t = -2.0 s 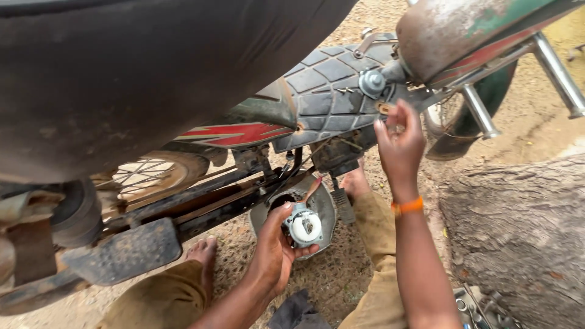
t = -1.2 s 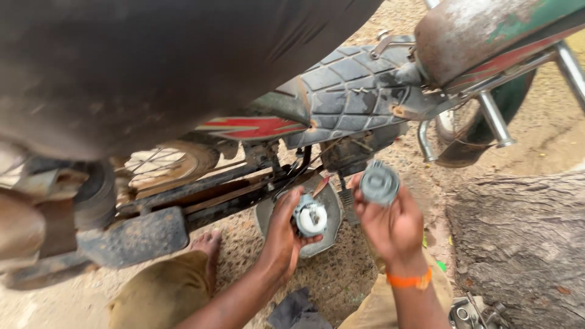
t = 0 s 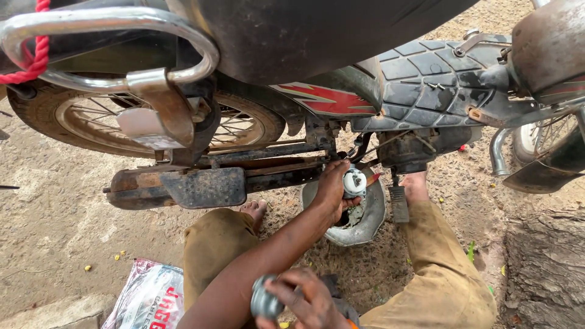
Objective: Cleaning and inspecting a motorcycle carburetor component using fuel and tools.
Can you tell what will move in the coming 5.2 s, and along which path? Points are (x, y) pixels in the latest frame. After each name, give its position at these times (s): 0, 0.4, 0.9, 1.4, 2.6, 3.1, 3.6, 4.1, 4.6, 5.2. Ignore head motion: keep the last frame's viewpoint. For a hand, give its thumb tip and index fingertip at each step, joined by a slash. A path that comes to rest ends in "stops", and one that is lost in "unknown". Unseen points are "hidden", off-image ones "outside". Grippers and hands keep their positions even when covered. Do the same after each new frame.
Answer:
carburetor body with white float: (354, 183) (359, 186) (357, 192) (360, 190) (367, 202) (366, 204) (364, 205) (365, 205) (366, 212) (367, 211)
grey metal float bowl: (267, 298) (291, 259) (324, 276) (390, 321) (407, 214) (382, 210) (376, 212) (376, 212) (380, 209) (382, 207)
left hand: (345, 163)/(349, 165) (350, 166)/(354, 166) (351, 171)/(357, 171) (355, 173)/(362, 171) (361, 178)/(370, 178) (365, 182)/(375, 184) (366, 185)/(379, 187) (366, 187)/(379, 187) (368, 187)/(375, 183) (368, 178)/(377, 183)
right hand: (269, 301)/(273, 291) (291, 282)/(308, 255) (301, 283)/(324, 251) (366, 297)/(374, 285) (408, 228)/(419, 204) (372, 222)/(404, 201) (365, 224)/(393, 201) (366, 223)/(385, 206) (379, 219)/(391, 201) (388, 215)/(393, 197)

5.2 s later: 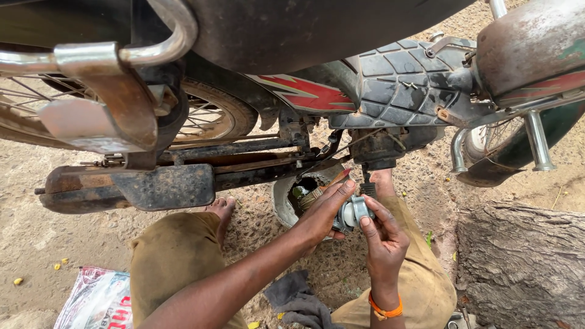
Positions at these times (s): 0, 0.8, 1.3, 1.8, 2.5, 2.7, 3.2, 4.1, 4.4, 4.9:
carburetor body with white float: (344, 216) (347, 214) (345, 215) (341, 215) (343, 210) (339, 219) (331, 208) (331, 205) (330, 209) (335, 213)
grey metal float bowl: (359, 211) (365, 209) (361, 210) (351, 213) (356, 220) (381, 217) (369, 216) (361, 218) (367, 216) (359, 217)
left hand: (347, 183)/(352, 185) (350, 183)/(352, 188) (348, 182)/(353, 193) (347, 183)/(353, 186) (343, 190)/(354, 190) (343, 185)/(343, 189) (356, 198)/(348, 203) (360, 207)/(342, 207) (353, 205)/(341, 209) (326, 174)/(337, 195)
right hand: (364, 218)/(369, 200) (373, 215)/(374, 200) (368, 215)/(371, 199) (341, 223)/(365, 199) (336, 233)/(371, 212) (381, 227)/(389, 207) (396, 215)/(369, 199) (386, 217)/(363, 199) (394, 217)/(369, 199) (353, 230)/(377, 205)

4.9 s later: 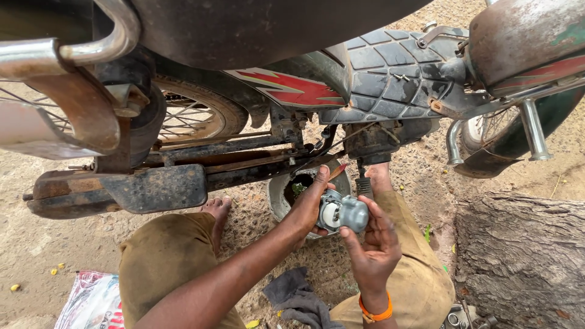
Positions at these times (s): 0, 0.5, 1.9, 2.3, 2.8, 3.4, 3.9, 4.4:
carburetor body with white float: (330, 210) (329, 206) (341, 204) (341, 204) (333, 198) (328, 188) (326, 186) (322, 187)
grey metal float bowl: (354, 214) (340, 215) (348, 218) (348, 217) (341, 208) (336, 196) stops
small metal screw: (406, 78) (406, 78) (406, 78) (406, 78) (406, 78) (378, 150) (352, 215) (346, 211)
left hand: (319, 171)/(333, 192) (320, 172)/(333, 189) (354, 226)/(356, 191) (355, 228)/(353, 190) (354, 214)/(331, 186) (348, 197)/(324, 179) (345, 195)/(323, 175) (345, 198)/(321, 175)
right hand: (347, 227)/(372, 201) (328, 227)/(356, 200) (332, 231)/(368, 204) (333, 230)/(366, 203) (401, 189)/(405, 177) (419, 90)/(421, 78) (354, 218)/(356, 210) (345, 215)/(350, 210)

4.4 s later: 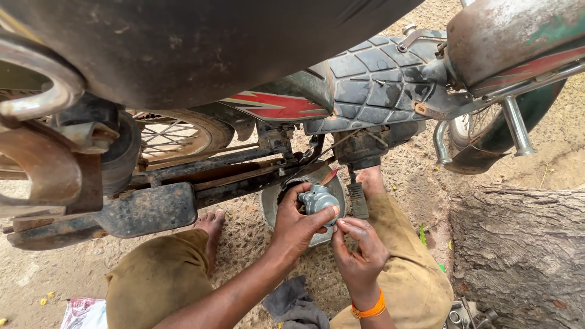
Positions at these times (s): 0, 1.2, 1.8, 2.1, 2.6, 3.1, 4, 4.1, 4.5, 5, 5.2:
carburetor body with white float: (312, 199) (314, 202) (312, 202) (312, 201) (313, 202) (312, 202) (310, 203) (311, 204) (315, 205) (321, 207) (324, 210)
grey metal float bowl: (324, 207) (326, 209) (325, 209) (325, 209) (325, 210) (325, 210) (321, 208) (322, 210) (326, 212) (328, 218) (329, 223)
small metal screw: (380, 83) (380, 83) (380, 83) (380, 83) (380, 83) (380, 83) (380, 83) (380, 83) (381, 81) (345, 212) (341, 216)
left hand: (334, 209)/(310, 186) (335, 213)/(310, 187) (335, 213)/(311, 189) (334, 213)/(310, 188) (335, 213)/(311, 190) (334, 212)/(310, 190) (331, 211)/(308, 193) (332, 212)/(309, 194) (336, 216)/(313, 194) (342, 231)/(319, 191) (340, 236)/(322, 190)
right hand: (336, 226)/(341, 222) (329, 232)/(340, 225) (334, 233)/(339, 228) (332, 233)/(339, 230) (331, 233)/(338, 231) (332, 233)/(337, 230) (377, 158)/(367, 165) (387, 109)/(385, 102) (386, 83)/(382, 76) (352, 215)/(351, 208) (346, 218)/(349, 209)

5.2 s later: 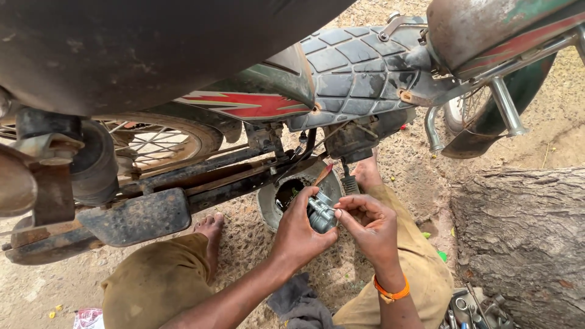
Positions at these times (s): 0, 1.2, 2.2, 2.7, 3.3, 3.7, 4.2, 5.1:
carburetor body with white float: (316, 207) (319, 213) (319, 217) (317, 222) (316, 219) (313, 220) (311, 223) (309, 223)
grey metal float bowl: (323, 219) (326, 222) (328, 224) (325, 232) (325, 227) (323, 226) (321, 229) (315, 229)
green-handled screwdriver: hidden hidden hidden (459, 271) (421, 217) (406, 214) (387, 220) (379, 219)
left hand: (334, 231)/(313, 187) (334, 235)/(331, 204) (335, 229)/(329, 204) (330, 234)/(331, 213) (334, 233)/(331, 209) (331, 228)/(327, 209) (328, 231)/(324, 211) (330, 251)/(320, 211)
right hand: (340, 213)/(342, 203) (340, 214)/(341, 214) outside (448, 283)/(464, 270) (436, 216)/(526, 225) (422, 210)/(496, 210) (417, 228)/(464, 214) (410, 218)/(437, 199)

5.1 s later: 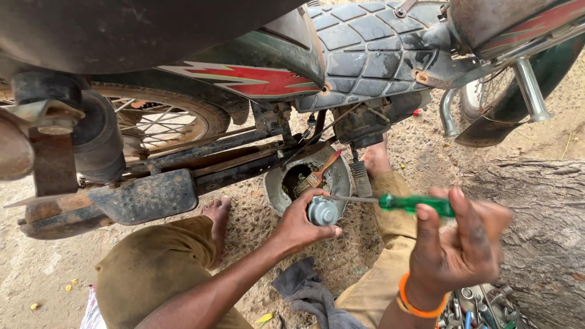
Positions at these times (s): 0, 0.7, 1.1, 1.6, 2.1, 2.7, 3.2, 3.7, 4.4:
right hand: (423, 201)/(453, 183) (428, 209)/(458, 187) (420, 203)/(454, 183) (420, 216)/(457, 186) (426, 207)/(458, 193) (428, 205)/(458, 191) (403, 206)/(442, 194) (419, 213)/(446, 197) (429, 210)/(458, 196)

